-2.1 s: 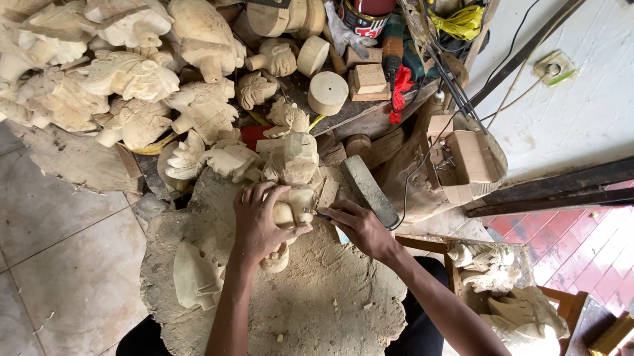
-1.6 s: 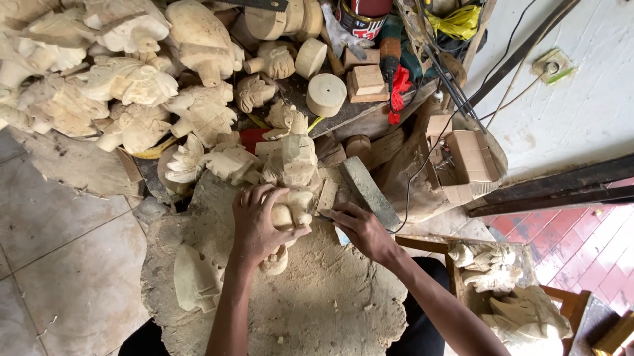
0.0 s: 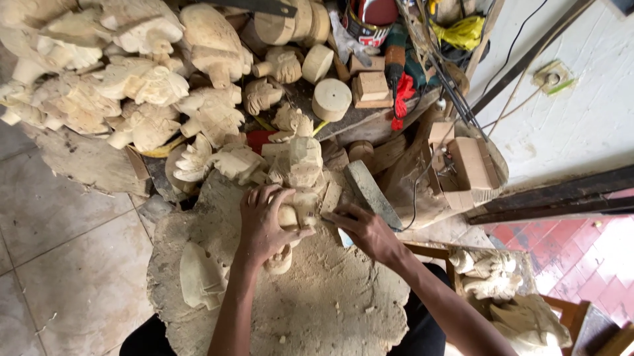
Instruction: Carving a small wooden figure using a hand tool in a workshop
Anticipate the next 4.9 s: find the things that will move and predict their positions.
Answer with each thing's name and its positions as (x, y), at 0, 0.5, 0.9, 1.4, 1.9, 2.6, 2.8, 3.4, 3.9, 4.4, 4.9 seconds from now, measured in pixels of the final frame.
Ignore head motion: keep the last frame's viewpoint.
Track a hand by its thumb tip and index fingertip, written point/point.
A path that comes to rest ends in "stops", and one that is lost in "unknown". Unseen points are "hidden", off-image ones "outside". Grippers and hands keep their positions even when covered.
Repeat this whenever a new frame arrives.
corded rotary carving tool: (355, 223) (354, 223) (354, 222) (353, 218) (353, 226) (347, 234) (344, 234) (343, 234) (342, 234) (345, 232) (345, 230)
left hand: (312, 234)/(293, 192) (312, 233)/(292, 191) (312, 234)/(293, 192) (310, 240)/(296, 193) (297, 238)/(272, 189) (282, 235)/(276, 189) (288, 232)/(277, 187) (292, 216)/(276, 183) stops
right hand: (339, 225)/(328, 221) (341, 224)/(329, 220) (340, 225)/(328, 220) (342, 221)/(330, 218) (337, 225)/(325, 215) (326, 235)/(318, 228) (325, 236)/(317, 229) stops

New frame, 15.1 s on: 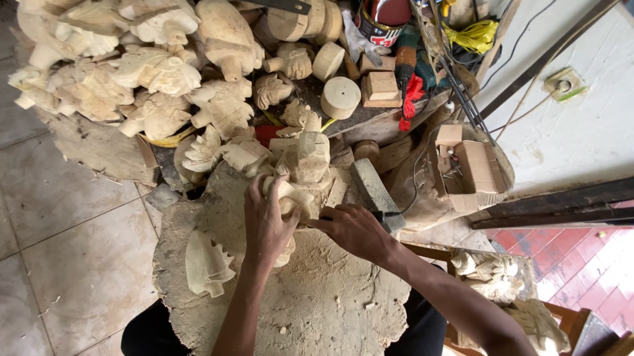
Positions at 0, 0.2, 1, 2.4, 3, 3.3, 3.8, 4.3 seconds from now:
right hand: (322, 228)/(313, 228) (320, 225)/(315, 228) (330, 222)/(318, 220) (330, 224)/(320, 219) (330, 229)/(322, 227) (332, 228)/(323, 224) (332, 225)/(324, 221) (328, 218)/(322, 215)

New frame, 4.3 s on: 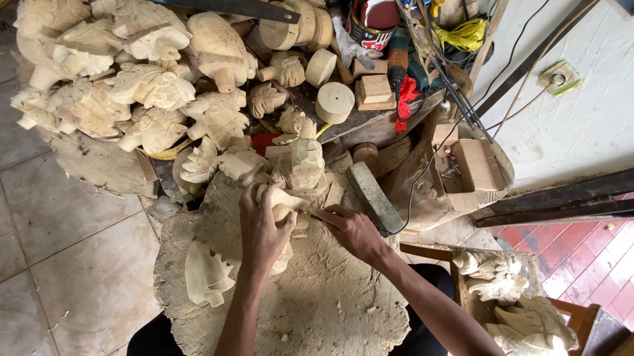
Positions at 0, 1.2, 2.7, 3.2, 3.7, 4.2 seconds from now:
corded rotary carving tool: (343, 223) (334, 221) stops
left hand: (293, 218)/(278, 183) (298, 229)/(272, 187) (304, 232)/(283, 189) (305, 230)/(280, 189) (310, 230)/(280, 190) (310, 230)/(280, 189)
right hand: (324, 224)/(318, 221) (318, 221)/(310, 209) (315, 221)/(312, 211) (316, 220)/(310, 206) stops

